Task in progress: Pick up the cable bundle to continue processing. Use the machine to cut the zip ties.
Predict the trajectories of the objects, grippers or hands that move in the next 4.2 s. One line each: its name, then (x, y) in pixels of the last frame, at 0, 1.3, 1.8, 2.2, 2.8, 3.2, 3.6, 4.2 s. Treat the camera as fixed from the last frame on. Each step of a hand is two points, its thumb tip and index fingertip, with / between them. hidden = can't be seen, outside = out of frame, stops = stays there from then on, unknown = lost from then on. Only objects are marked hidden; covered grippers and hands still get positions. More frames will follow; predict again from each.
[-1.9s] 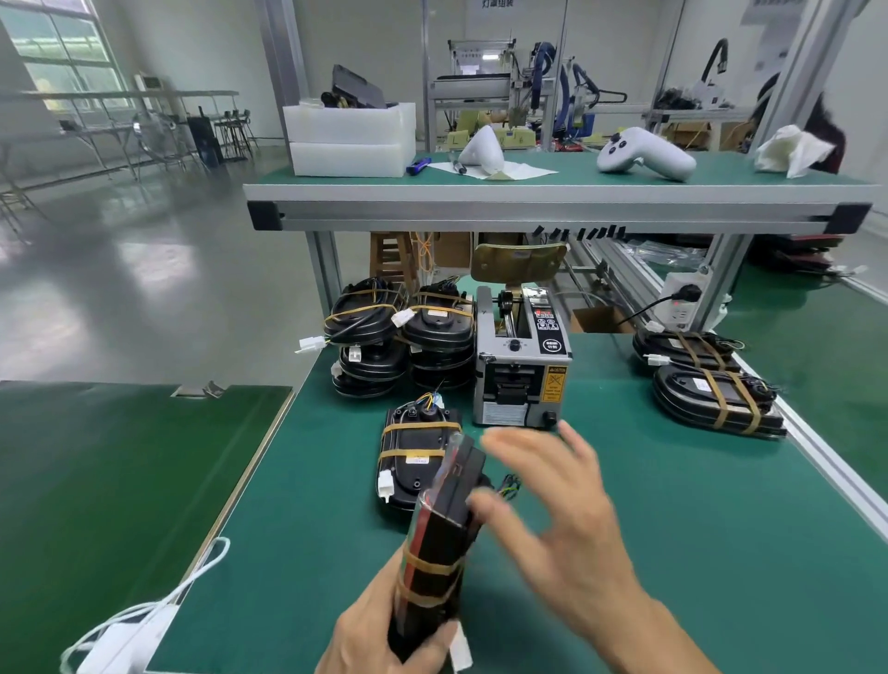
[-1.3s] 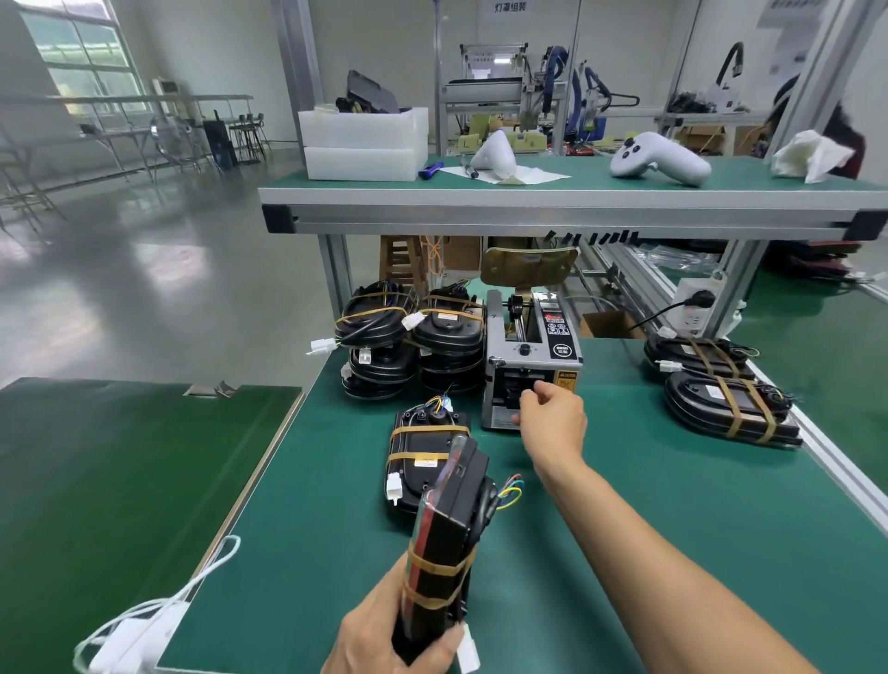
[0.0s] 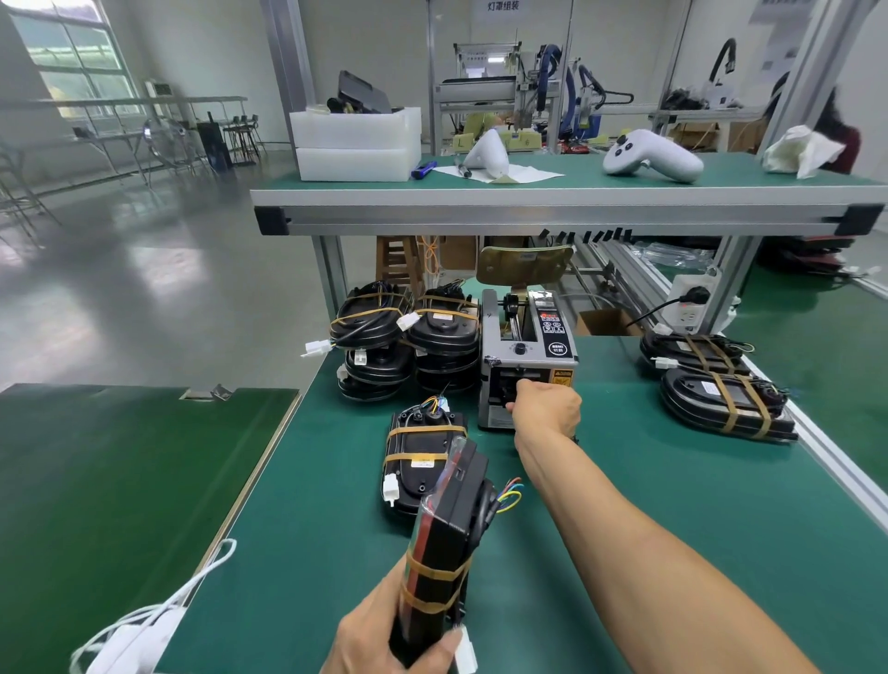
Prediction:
black oval lamp unit with tan bands and wires: (444, 552) (446, 551) (447, 552) (445, 550) (445, 551) (447, 559) (442, 561) (380, 518)
left hand: (451, 634)/(419, 548) (452, 636)/(437, 566) (451, 639)/(436, 569) (453, 641)/(434, 571) (454, 642)/(436, 569) (454, 648)/(436, 556) (448, 649)/(436, 562) (329, 556)/(353, 541)
right hand: (528, 389)/(522, 387) (468, 475)/(475, 486) (465, 476)/(475, 490) (464, 479)/(474, 492) (464, 478)/(475, 474) (463, 478)/(470, 452) (452, 532)/(462, 421) (533, 537)/(518, 516)

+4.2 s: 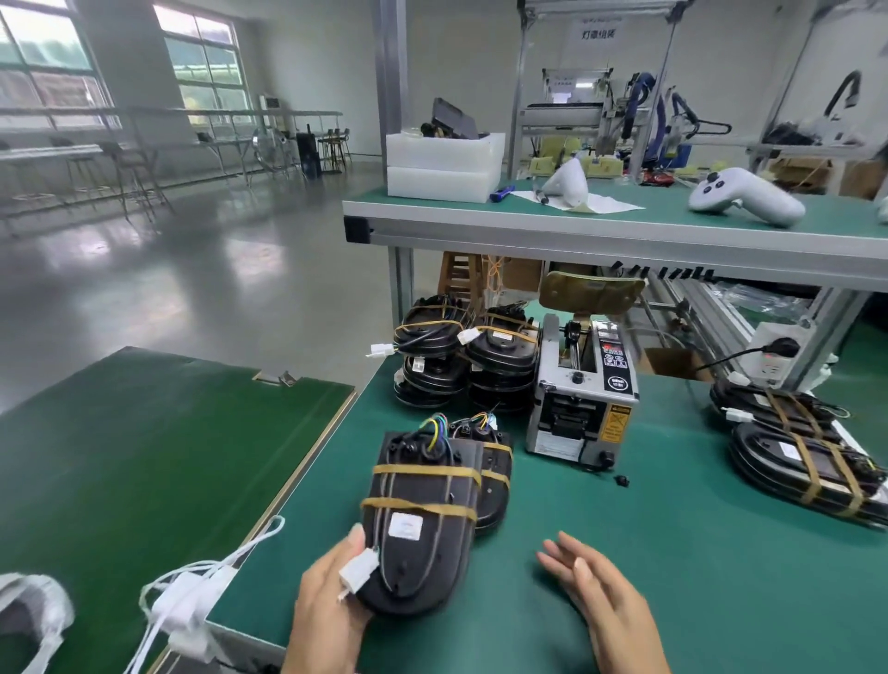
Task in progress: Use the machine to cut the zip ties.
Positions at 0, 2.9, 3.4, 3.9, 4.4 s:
black oval lamp unit with tan bands and wires: (419, 521) (385, 462) stops
black oval lamp unit with tan bands and wires: (809, 471) hidden hidden hidden (515, 548)

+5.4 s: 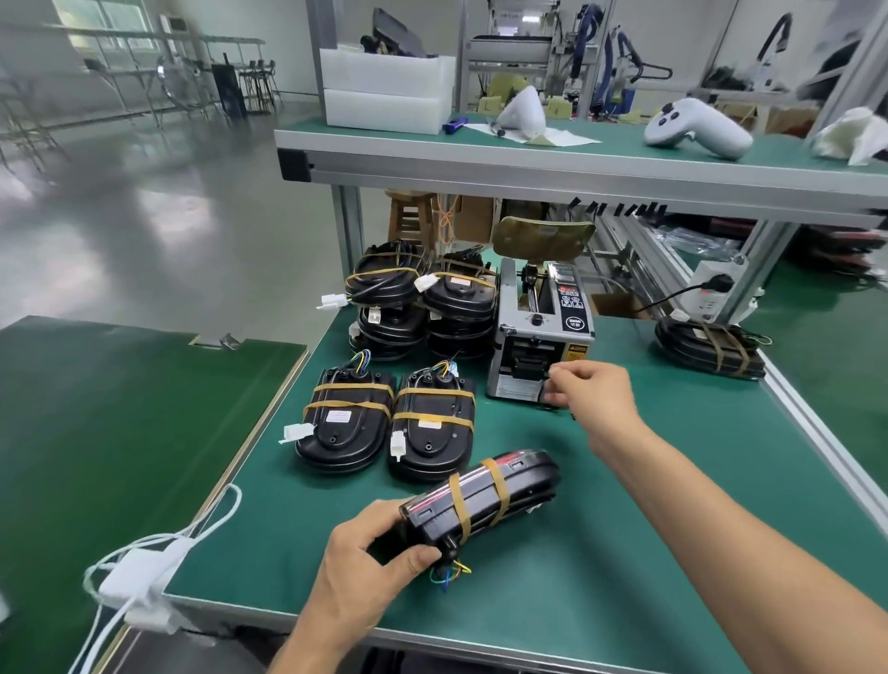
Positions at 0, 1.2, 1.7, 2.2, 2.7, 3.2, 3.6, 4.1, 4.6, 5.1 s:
black oval lamp unit with tan bands and wires: (480, 499) (479, 509) (473, 512) (462, 518) stops
left hand: (440, 545)/(431, 500) (445, 555)/(438, 503) (444, 553)/(438, 506) stops
right hand: (557, 375)/(547, 376) (534, 359)/(539, 364) (488, 432)/(487, 439) (443, 517)/(445, 537) (438, 528)/(441, 550) (437, 536)/(450, 554) (442, 532)/(452, 549) (438, 530)/(449, 548) (432, 520)/(454, 507) (401, 538)/(446, 470)

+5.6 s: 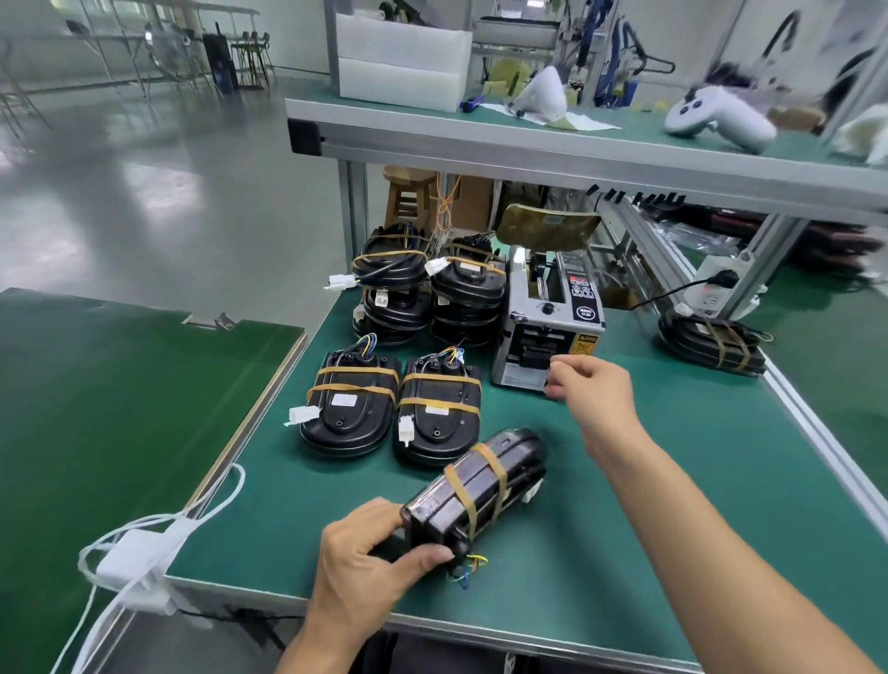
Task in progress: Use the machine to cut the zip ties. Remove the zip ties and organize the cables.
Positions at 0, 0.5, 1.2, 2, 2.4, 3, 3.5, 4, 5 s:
left hand: (443, 535)/(426, 524) (449, 539)/(434, 515) stops
right hand: (556, 370)/(544, 367) (552, 354)/(543, 360) (543, 345)/(553, 353) (526, 435)/(533, 446) (516, 448)/(519, 461) (516, 451)/(518, 461) (513, 449)/(525, 452) (513, 448)/(529, 444) (535, 432)/(533, 433)

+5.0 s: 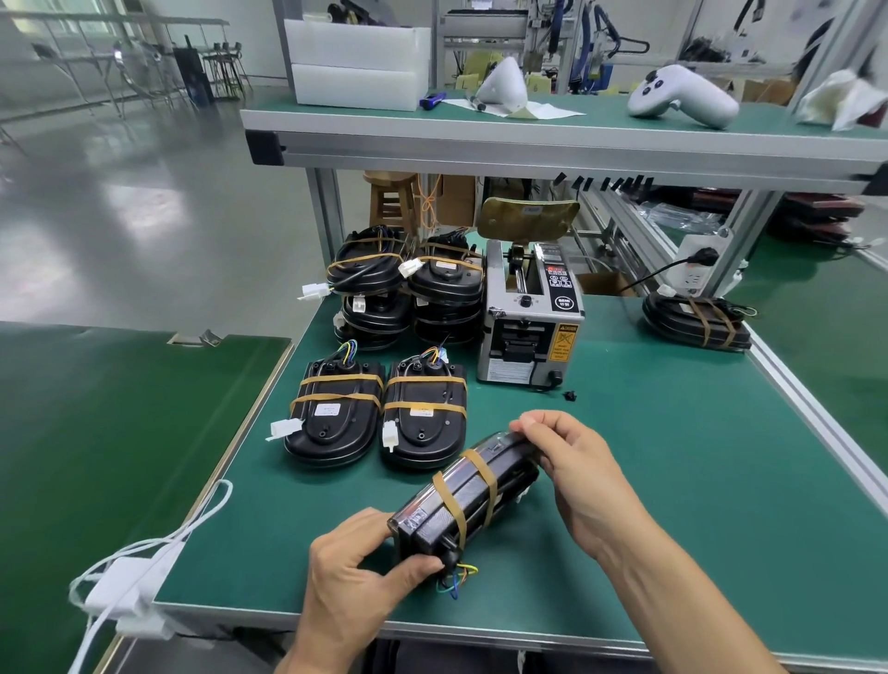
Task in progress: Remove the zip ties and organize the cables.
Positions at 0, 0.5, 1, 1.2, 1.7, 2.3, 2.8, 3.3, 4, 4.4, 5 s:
black oval lamp unit with tan bands and wires: (463, 500) (463, 489) (458, 510) (454, 526) (455, 515) (467, 520) stops
left hand: (435, 547)/(422, 516) (441, 549)/(430, 523) (459, 589)/(440, 490) (472, 598)/(450, 484) (463, 591)/(438, 509) (473, 594)/(457, 509) (476, 599)/(461, 508) (469, 594)/(441, 552) (473, 596)/(453, 539) stops
right hand: (518, 428)/(516, 428) (474, 454)/(514, 385) (422, 537)/(451, 416) (418, 551)/(439, 446) (550, 354)/(541, 346) (537, 350)/(520, 355) (529, 340)/(528, 339) (531, 392)/(534, 402) (487, 466)/(499, 475) stops

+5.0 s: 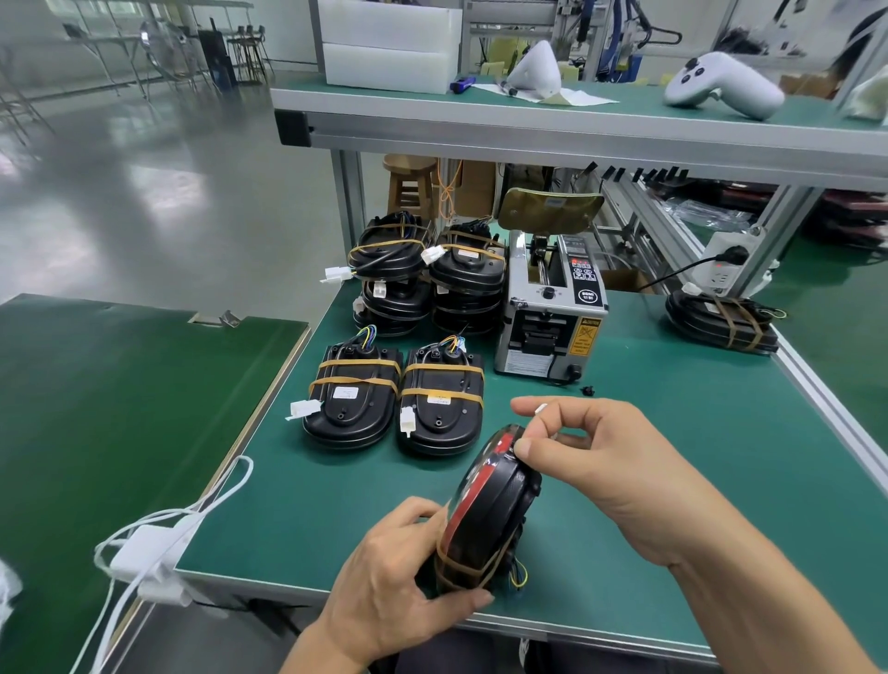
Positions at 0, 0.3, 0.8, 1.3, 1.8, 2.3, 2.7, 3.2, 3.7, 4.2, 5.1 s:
black oval lamp unit with tan bands and wires: (487, 509) (487, 508) (488, 510) (489, 510) (492, 512) (494, 510) (492, 479) (484, 497) (487, 497) (485, 500) (483, 506)
left hand: (486, 587)/(470, 530) (487, 585)/(467, 531) (486, 583)/(466, 528) (486, 583)/(465, 524) (487, 584)/(467, 531) (488, 582)/(461, 539) (475, 581)/(443, 470) (465, 555)/(456, 487) (459, 559)/(458, 496) (452, 565)/(455, 498) (456, 572)/(451, 502)
right hand: (509, 451)/(523, 462) (508, 454)/(523, 464) (511, 456)/(527, 466) (508, 449)/(522, 449) (494, 469)/(507, 438) (482, 530)/(555, 368) (442, 540)/(520, 405) (459, 566)/(491, 454) (557, 347)/(554, 336) (552, 340)/(544, 337) (516, 451)/(520, 465)

